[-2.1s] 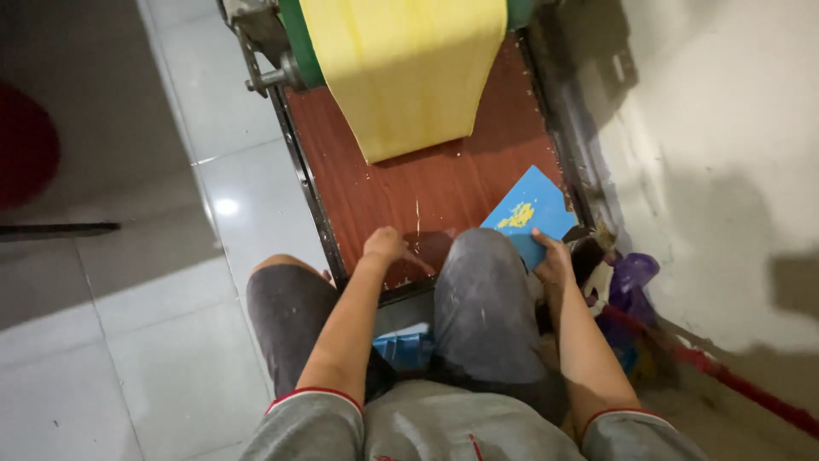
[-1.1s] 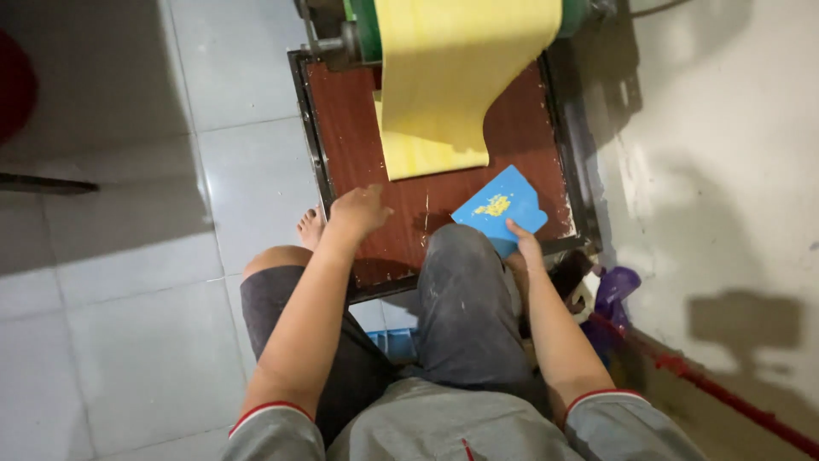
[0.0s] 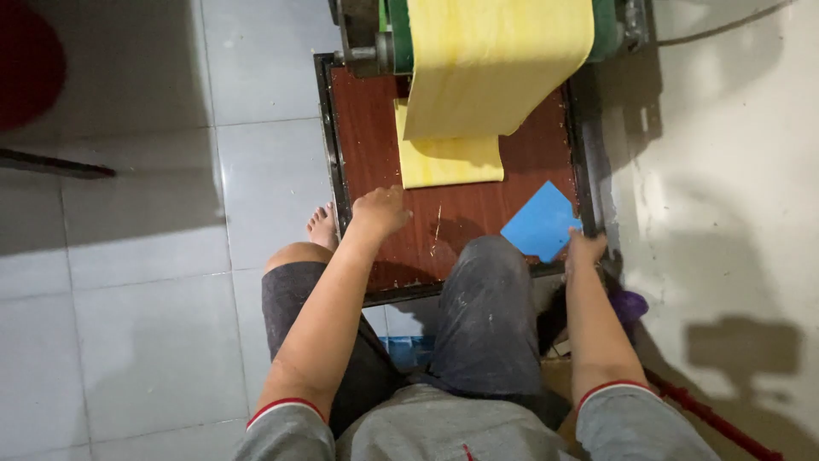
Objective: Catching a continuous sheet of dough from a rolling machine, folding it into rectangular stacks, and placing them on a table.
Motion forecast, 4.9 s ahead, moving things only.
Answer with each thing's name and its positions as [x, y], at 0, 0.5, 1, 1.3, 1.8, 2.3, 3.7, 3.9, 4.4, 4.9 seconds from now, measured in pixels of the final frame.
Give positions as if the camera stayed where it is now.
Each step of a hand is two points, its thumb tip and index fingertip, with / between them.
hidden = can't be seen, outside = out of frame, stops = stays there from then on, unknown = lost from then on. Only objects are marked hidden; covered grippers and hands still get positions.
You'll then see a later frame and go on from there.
long yellow dough sheet: [476, 79] [476, 79] [477, 75] [479, 80] [481, 84] [477, 91] [460, 101] [459, 100] [459, 99] [478, 81]
left hand: [408, 212]/[395, 199] [419, 131]/[396, 103] [433, 96]/[426, 91] [433, 97]/[409, 113] [427, 94]/[413, 113] [422, 118]/[415, 131] [412, 173]/[397, 177] [414, 181]/[401, 184] [407, 166]/[385, 155] [428, 94]/[425, 99]
right hand: [561, 223]/[587, 221] [537, 119]/[561, 94] [541, 86]/[558, 73] [544, 78]/[549, 68] [548, 77]/[550, 68] [530, 103]/[530, 101] [480, 167]/[499, 166] [483, 167]/[504, 164] [482, 136]/[526, 115] [541, 87]/[547, 79]

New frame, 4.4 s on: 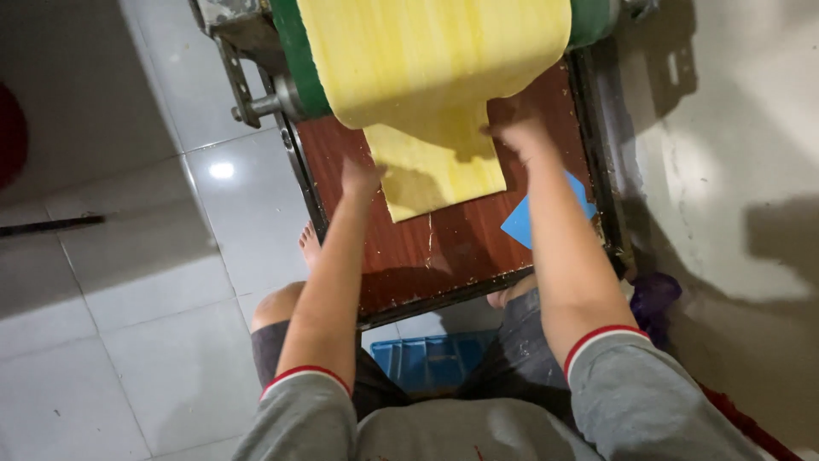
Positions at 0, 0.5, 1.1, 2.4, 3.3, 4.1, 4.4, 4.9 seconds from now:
long yellow dough sheet: [433, 90] [439, 85] [446, 91] [449, 108] [446, 98] [446, 98] [450, 100] [449, 108]
left hand: [388, 172]/[363, 162] [375, 119]/[376, 121] [389, 126]/[387, 119] [385, 199]/[377, 195] [357, 158]/[340, 115] [391, 124]/[388, 113] [396, 140]/[371, 148] [398, 175]/[386, 160]
right hand: [465, 133]/[519, 93] [519, 82]/[527, 69] [522, 87]/[526, 75] [486, 160]/[495, 157] [493, 127]/[508, 86] [520, 82]/[527, 67] [511, 97]/[512, 86] [495, 136]/[510, 128]

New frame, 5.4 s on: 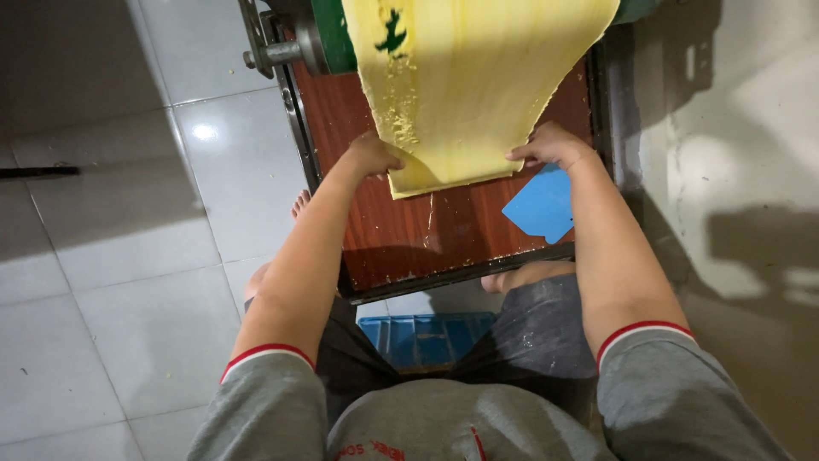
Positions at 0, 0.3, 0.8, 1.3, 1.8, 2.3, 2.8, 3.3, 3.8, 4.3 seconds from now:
long yellow dough sheet: [463, 87] [462, 91] [456, 92] [454, 84] [468, 74] [470, 80] [465, 92] [458, 96] [453, 100] [449, 101]
left hand: [402, 171]/[386, 172] [403, 182]/[390, 184] [395, 191]/[389, 201] [359, 137]/[351, 128] [414, 106]/[402, 80] [413, 102]/[409, 96] [416, 137]/[396, 117] [408, 174]/[393, 172] [412, 201]/[390, 192] [405, 208]/[391, 203]
right hand: [500, 158]/[524, 149] [501, 174]/[519, 164] [509, 176]/[513, 158] [508, 146]/[526, 137] [541, 70]/[562, 31] [541, 69]/[550, 52] [514, 109]/[515, 93] [501, 145]/[519, 143] [496, 171]/[510, 159] [499, 168]/[507, 166]

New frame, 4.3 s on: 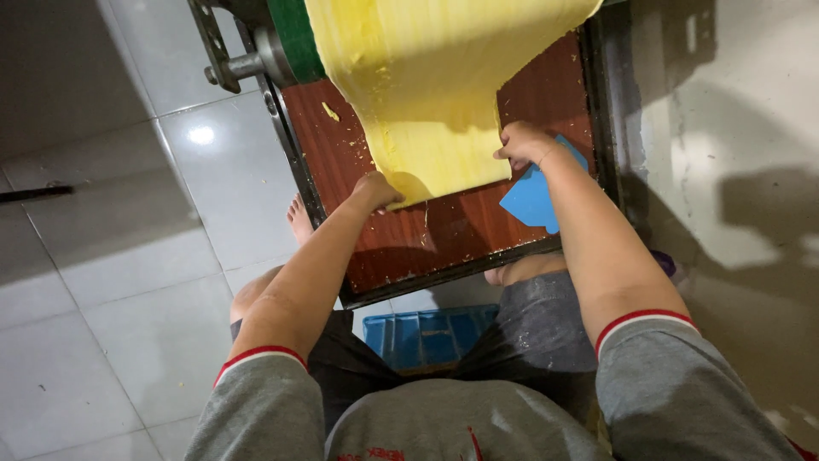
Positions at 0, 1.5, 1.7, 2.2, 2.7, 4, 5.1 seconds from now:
left hand: [400, 201]/[386, 196] [392, 123]/[372, 139] [396, 142]/[388, 140] [397, 179]/[389, 159] [403, 205]/[384, 188] [384, 134]/[332, 87] [399, 125]/[396, 117]
right hand: [493, 154]/[502, 150] [508, 110]/[505, 81] [506, 124]/[526, 117] [492, 163]/[515, 156] [501, 172]/[515, 164] [501, 100]/[518, 76] [511, 84]/[511, 60]

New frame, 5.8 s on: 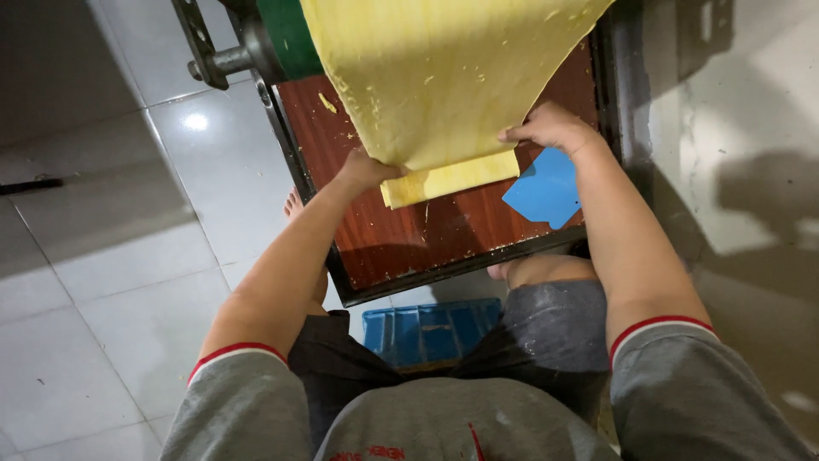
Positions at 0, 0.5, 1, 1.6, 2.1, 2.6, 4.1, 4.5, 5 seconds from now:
long yellow dough sheet: [448, 87] [445, 89] [441, 87] [444, 65] [460, 40] [475, 41] [473, 52] [470, 47] [458, 45]
left hand: [404, 179]/[388, 156] [395, 176]/[384, 182] [397, 186]/[374, 193] [377, 129]/[345, 113] [388, 98]/[350, 73] [387, 130]/[372, 113] [391, 180]/[385, 176] [386, 146]/[378, 144] [384, 84]/[360, 70]
right hand: [490, 139]/[518, 138] [497, 168]/[514, 161] [500, 174]/[522, 170] [504, 141]/[539, 109] [544, 46]/[570, 18] [567, 73]/[579, 58] [503, 150]/[523, 145] [515, 131]/[541, 99] [545, 51]/[551, 3]

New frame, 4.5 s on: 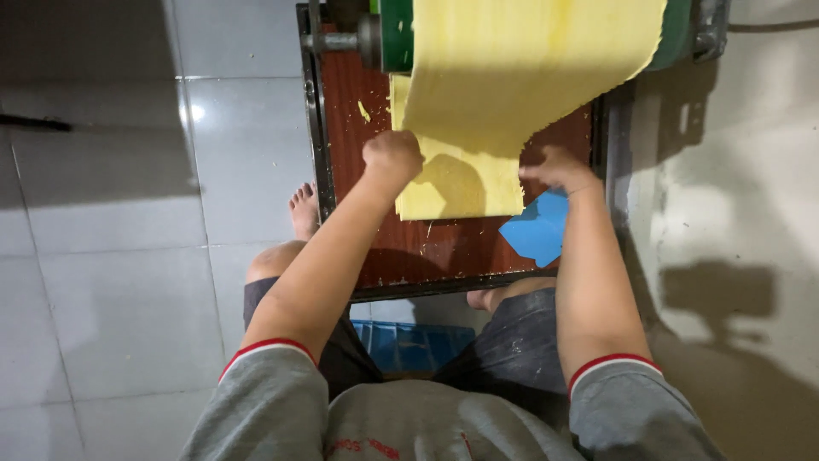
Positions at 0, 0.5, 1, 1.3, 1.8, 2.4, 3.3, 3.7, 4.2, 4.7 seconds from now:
long yellow dough sheet: [496, 95] [495, 87] [500, 91] [500, 95] [496, 100] [484, 104] [470, 103] [482, 88] [490, 87] [491, 99]
left hand: [408, 160]/[400, 157] [437, 99]/[415, 85] [442, 98]/[437, 94] [448, 102]/[441, 99] [433, 142]/[407, 130] [413, 196]/[398, 187] [413, 203]/[393, 205] [422, 120]/[373, 115] [444, 100]/[440, 88] [445, 119]/[436, 99]
right hand: [522, 172]/[546, 151] [573, 103]/[582, 68] [582, 87]/[590, 67] [579, 89]/[584, 74] [541, 131]/[544, 120] [511, 183]/[512, 170] [499, 199]/[513, 197] [553, 109]/[570, 90] [565, 93]/[581, 100] [557, 122]/[553, 91]

